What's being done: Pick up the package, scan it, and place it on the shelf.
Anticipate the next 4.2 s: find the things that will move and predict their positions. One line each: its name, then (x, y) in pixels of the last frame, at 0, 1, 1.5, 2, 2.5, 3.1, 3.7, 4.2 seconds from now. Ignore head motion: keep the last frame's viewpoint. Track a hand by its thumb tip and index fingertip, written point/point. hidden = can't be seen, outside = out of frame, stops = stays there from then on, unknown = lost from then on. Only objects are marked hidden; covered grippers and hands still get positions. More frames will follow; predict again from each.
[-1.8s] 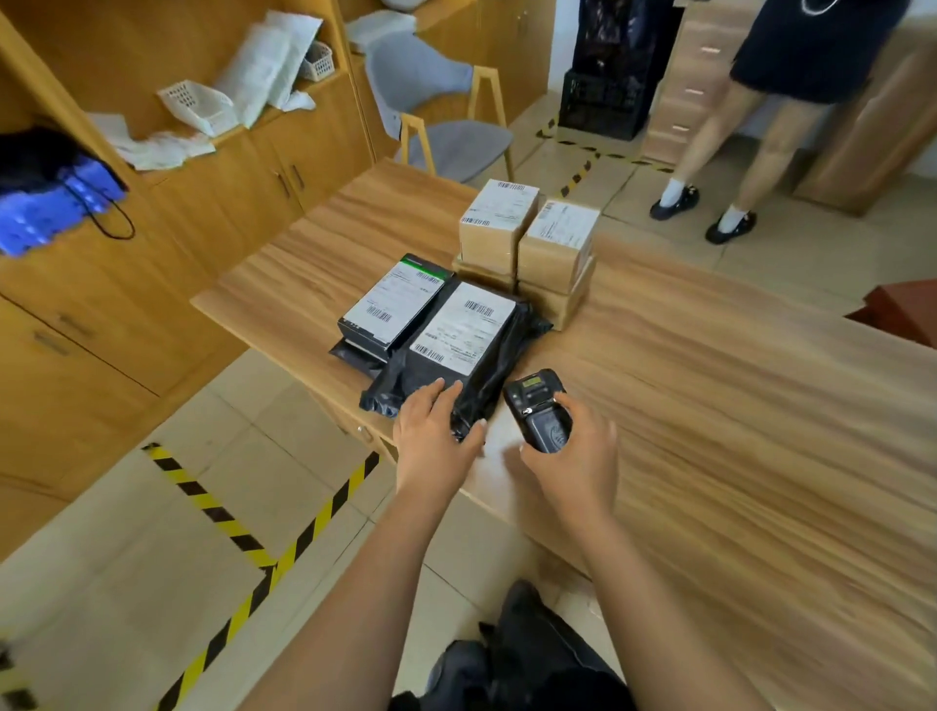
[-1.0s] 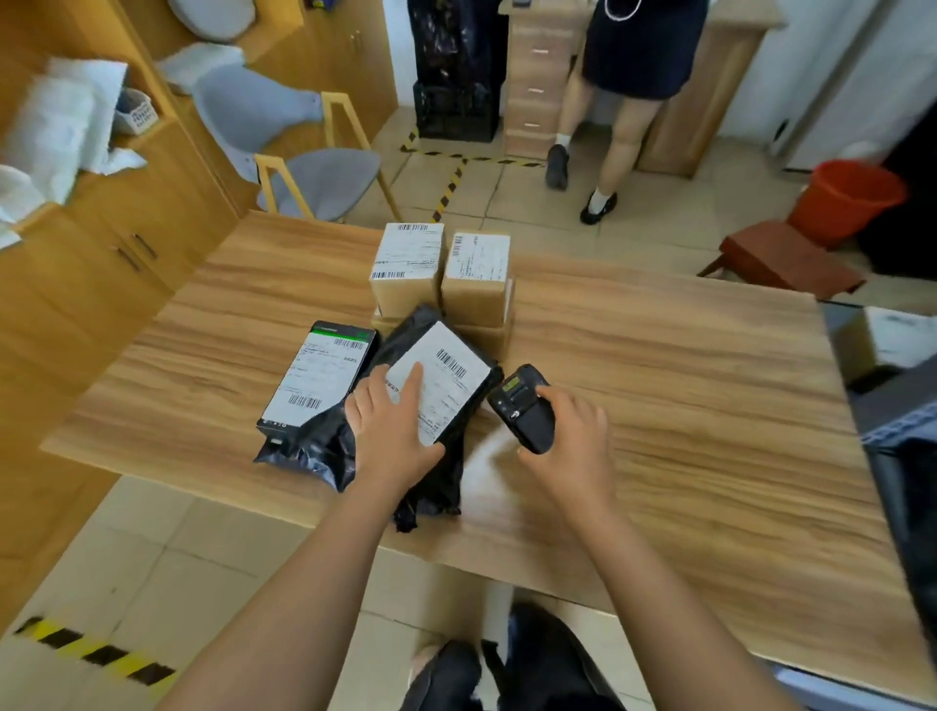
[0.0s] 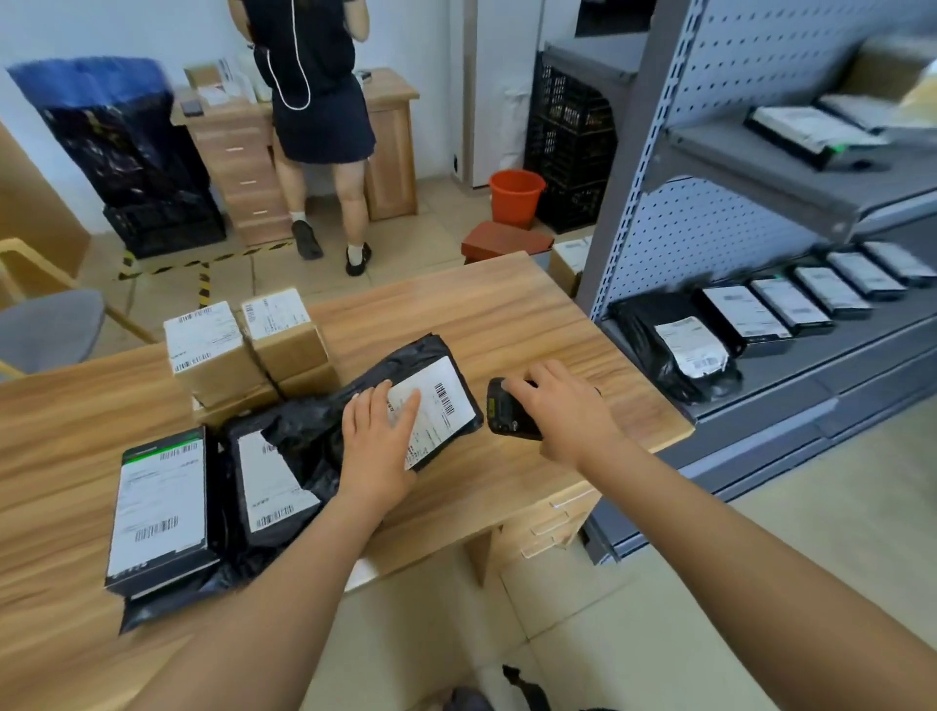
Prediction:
black handheld barcode scanner: (518, 408) outside outside outside outside outside outside outside
long black mailer bag with white label: (407, 410) outside outside outside outside outside (930, 254) (930, 254)
left hand: (414, 462)/(412, 385) outside outside outside outside outside outside outside
right hand: (542, 429)/(508, 376) outside outside outside outside outside outside outside

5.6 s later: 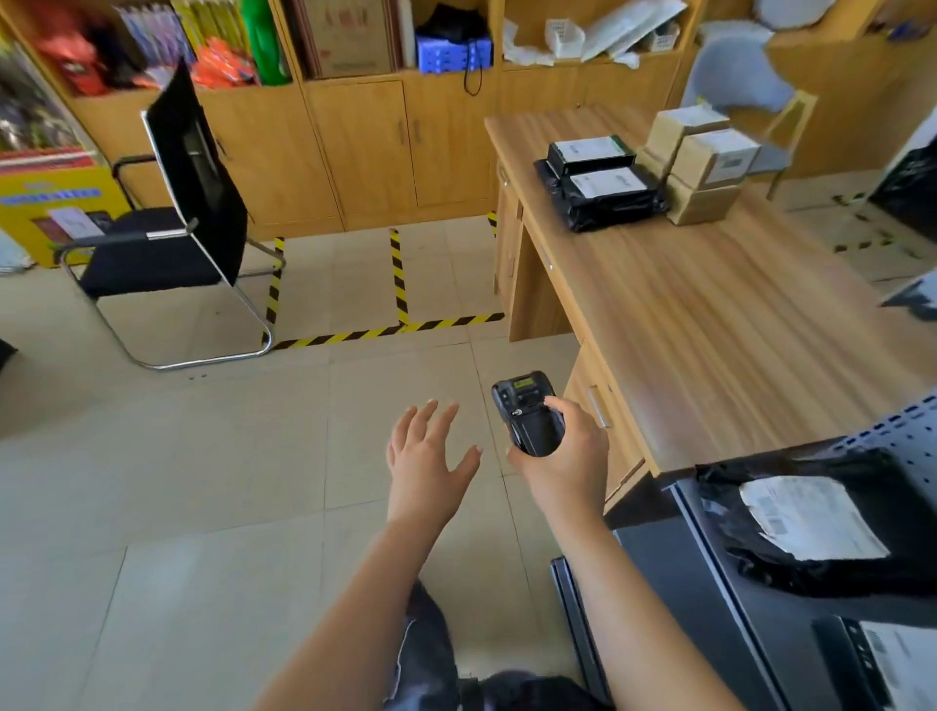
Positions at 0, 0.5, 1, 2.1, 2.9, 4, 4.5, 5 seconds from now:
black handheld barcode scanner: (529, 413) (523, 246) (596, 201) (639, 190) (620, 232) outside outside hidden
black mailer bag with white label: (608, 188) (608, 188) (608, 188) (619, 193) (627, 246) outside outside hidden
left hand: (476, 440)/(451, 397) (477, 255)/(470, 226) (555, 200)/(556, 178) (592, 200)/(631, 172) (583, 239)/(638, 210) outside outside unknown
right hand: (509, 444)/(548, 396) (501, 267)/(538, 238) (576, 216)/(611, 197) (622, 206)/(653, 182) (613, 251)/(649, 209) outside outside unknown

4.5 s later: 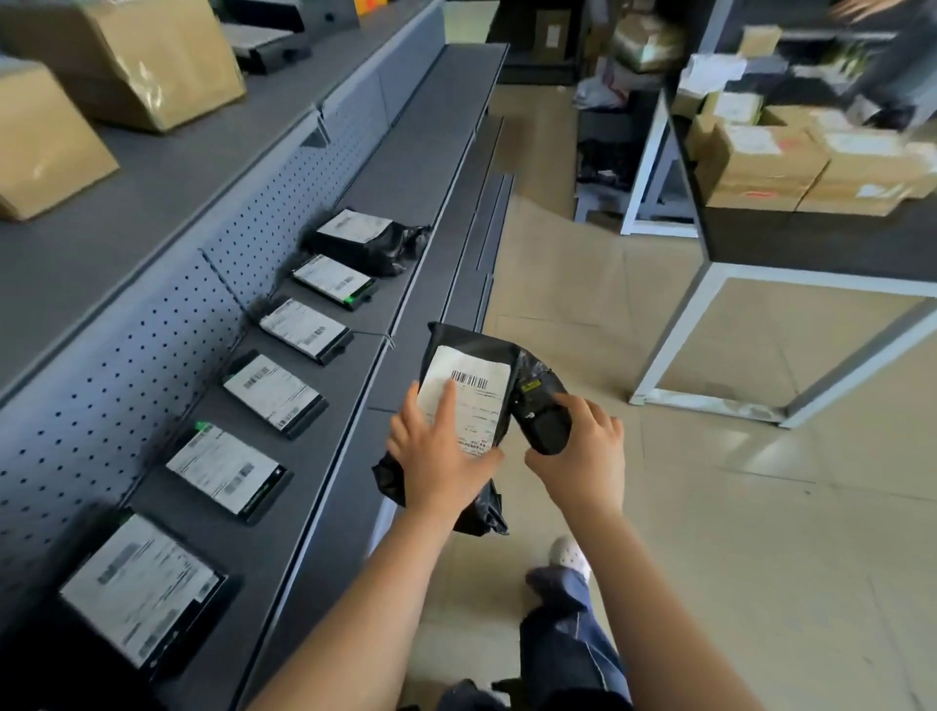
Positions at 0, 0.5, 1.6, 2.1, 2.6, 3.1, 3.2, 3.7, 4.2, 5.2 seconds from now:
black handheld barcode scanner: (543, 415) (573, 248) (438, 149) (402, 158) (416, 169) (483, 283) (496, 312) (521, 524) outside hidden
black mailer bag with white label: (460, 408) (517, 255) (414, 169) (387, 191) stops
left hand: (498, 446)/(451, 378) (547, 275)/(505, 235) (440, 169)/(397, 159) (408, 183)/(373, 188) (438, 188)/(410, 192) (516, 298)/(521, 327) (534, 327)/(546, 362) (570, 520)/(621, 607) outside unknown
right hand: (539, 452)/(555, 395) (580, 273)/(582, 234) (451, 160)/(438, 144) (417, 169)/(398, 152) (436, 176)/(407, 163) (503, 283)/(467, 281) (518, 310)/(481, 311) (549, 506)/(498, 532) outside unknown

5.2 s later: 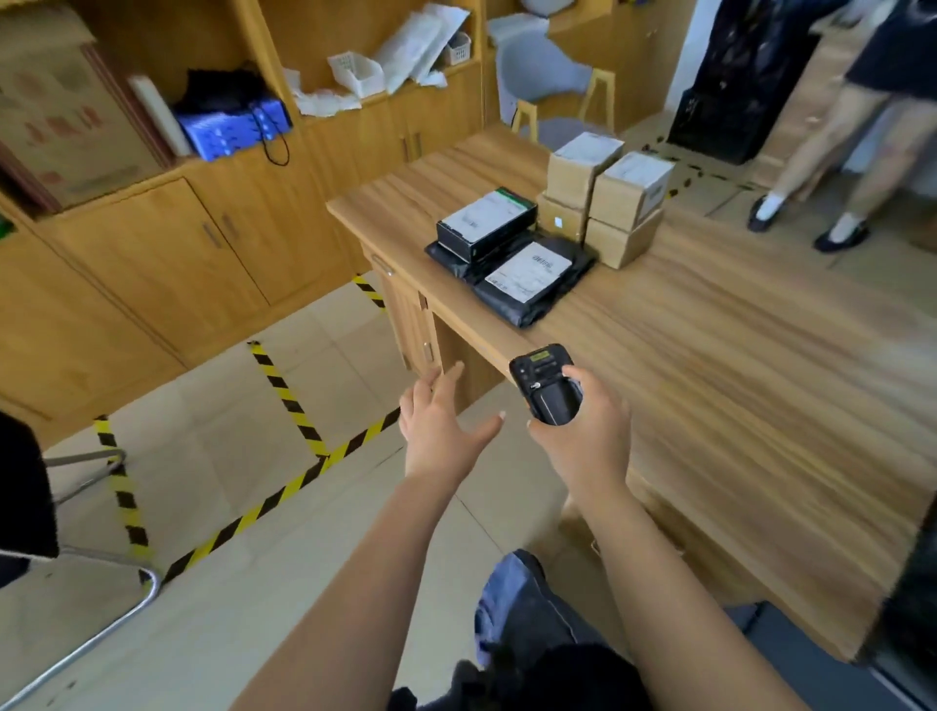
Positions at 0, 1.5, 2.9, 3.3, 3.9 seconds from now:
black handheld barcode scanner: (548, 384) (603, 282) (765, 499) outside hidden
black mailer bag with white label: (530, 276) (550, 264) (703, 383) (833, 621) outside
left hand: (499, 409)/(455, 360) (537, 306)/(561, 244) (679, 439)/(719, 347) (748, 649)/(892, 614) unknown
right hand: (537, 420)/(566, 368) (609, 308)/(613, 265) (708, 501)/(822, 517) outside unknown

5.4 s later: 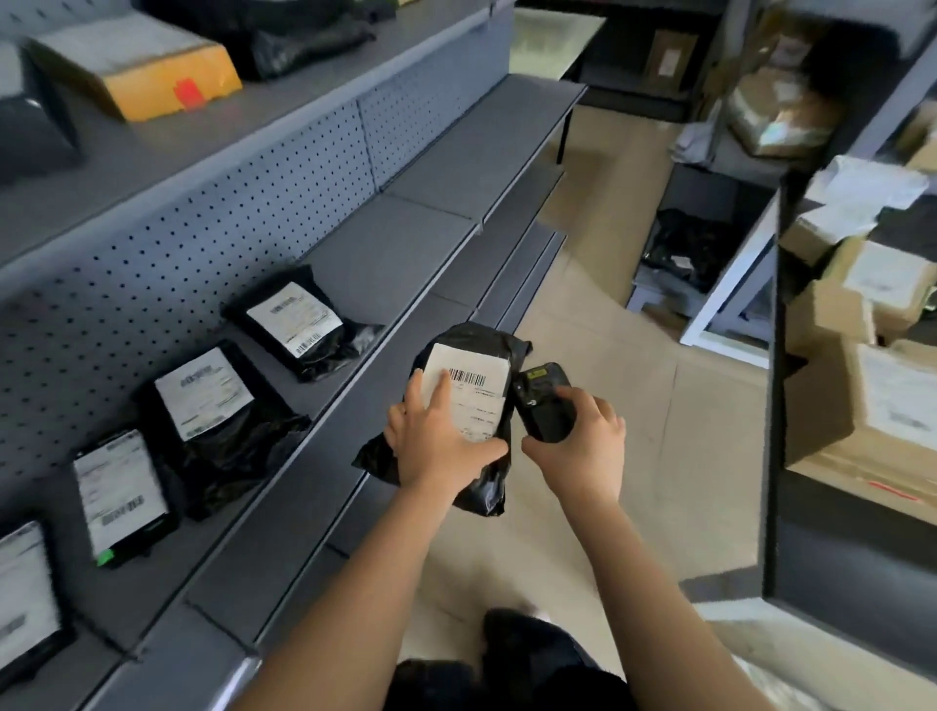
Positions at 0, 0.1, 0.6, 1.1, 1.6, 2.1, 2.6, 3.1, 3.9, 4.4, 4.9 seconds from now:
black handheld barcode scanner: (545, 402) (549, 367) (487, 249) (413, 217) (399, 217) (394, 332) (333, 630) outside hidden hidden hidden
black mailer bag with white label: (460, 403) (470, 368) (434, 250) (384, 223) (379, 217) (384, 223) hidden hidden hidden hidden hidden
left hand: (499, 439)/(445, 368) (507, 402)/(453, 339) (463, 281)/(408, 248) (409, 247)/(351, 232) (392, 241)/(344, 246) (428, 362)/(387, 388) (390, 659)/outside outside unknown
right hand: (533, 438)/(558, 389) (541, 400)/(560, 353) (484, 275)/(493, 240) (420, 241)/(415, 217) (412, 234)/(396, 208) (423, 342)/(383, 324) (382, 617)/(308, 621) outside unknown

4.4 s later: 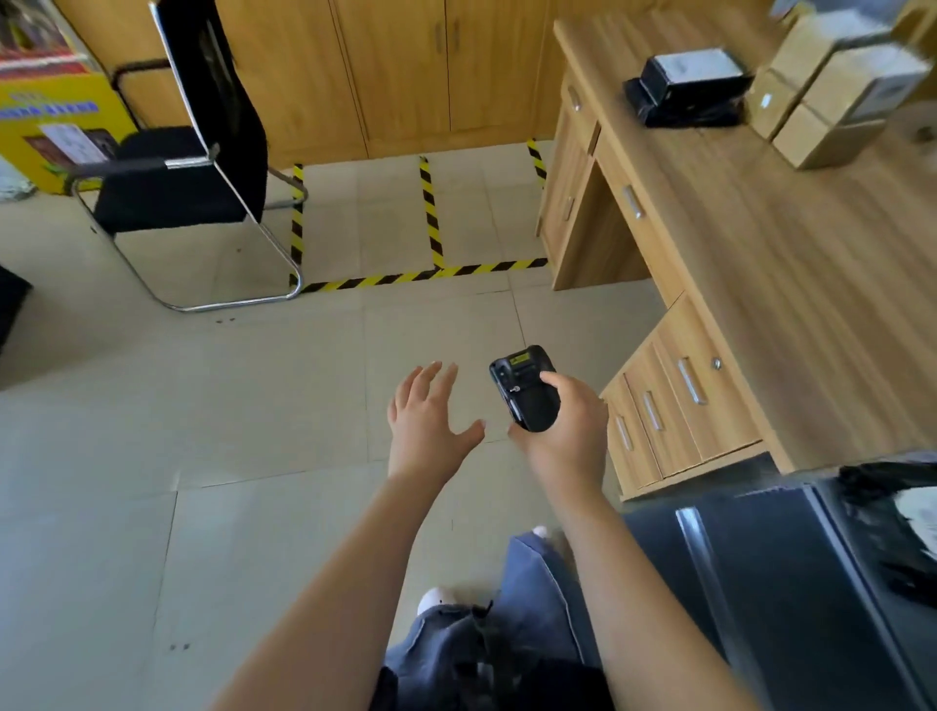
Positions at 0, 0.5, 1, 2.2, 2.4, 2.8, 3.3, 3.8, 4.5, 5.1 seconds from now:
black handheld barcode scanner: (526, 387) (594, 170) (677, 114) (737, 55) (745, 32) (752, 19) (750, 53) (757, 128) (625, 269) (458, 477)
flat black box with green stripe and label: (695, 72) (695, 72) (695, 72) (700, 35) (692, 21) (694, 14) (706, 33) (745, 100) (682, 233) (549, 461)
left hand: (482, 413)/(450, 357) (561, 184)/(537, 145) (641, 113)/(634, 80) (663, 68)/(695, 6) (648, 58)/outside (644, 51)/outside (662, 74)/outside (696, 129)/(754, 75) (618, 226)/(713, 222) (494, 415)/(588, 464)
right hand: (514, 424)/(542, 376) (580, 199)/(608, 161) (659, 132)/(692, 108) (725, 78)/(751, 44) (753, 52)/(759, 18) (766, 33)/outside (742, 80)/(776, 37) (721, 138)/(772, 130) (594, 257)/(622, 280) (448, 441)/(445, 497)

